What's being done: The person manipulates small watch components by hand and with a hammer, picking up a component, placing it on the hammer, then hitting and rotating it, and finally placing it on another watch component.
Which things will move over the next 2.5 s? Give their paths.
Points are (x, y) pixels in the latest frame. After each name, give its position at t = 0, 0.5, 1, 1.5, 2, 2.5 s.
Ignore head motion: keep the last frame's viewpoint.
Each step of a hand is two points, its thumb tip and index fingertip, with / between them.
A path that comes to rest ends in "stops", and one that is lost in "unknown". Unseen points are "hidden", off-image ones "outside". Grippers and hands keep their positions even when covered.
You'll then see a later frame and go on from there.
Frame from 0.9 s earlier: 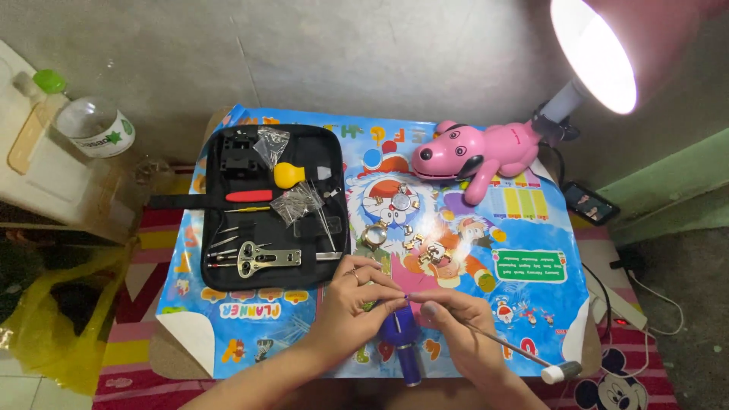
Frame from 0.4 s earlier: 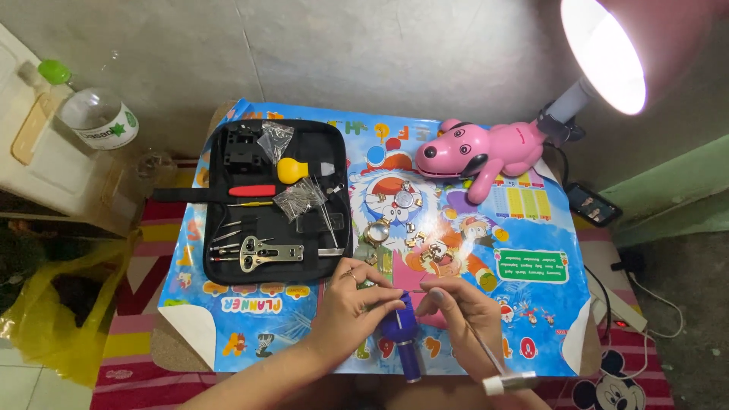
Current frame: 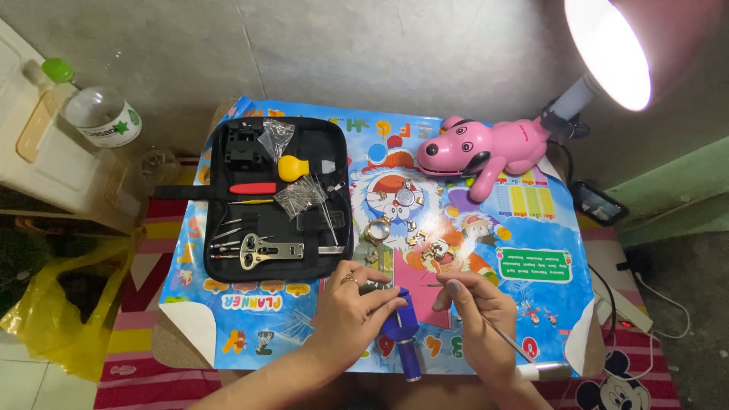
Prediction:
small watch hammer with white and metal head: (505, 339) (470, 357) (488, 349) (484, 358) (478, 361) (468, 360)
thin metal pin punch: (437, 286) (420, 297) (428, 292) (433, 293) (430, 296) (423, 295)
left hand: (400, 303)/(400, 293) (382, 320)/(379, 288) (361, 313)/(354, 307) (388, 305)/(394, 297) (387, 317)/(382, 292) (394, 305)/(393, 299)
right hand: (451, 287)/(440, 278) (427, 298)/(419, 292) (443, 291)/(435, 283) (442, 297)/(438, 286) (439, 300)/(435, 290) (430, 302)/(428, 291)

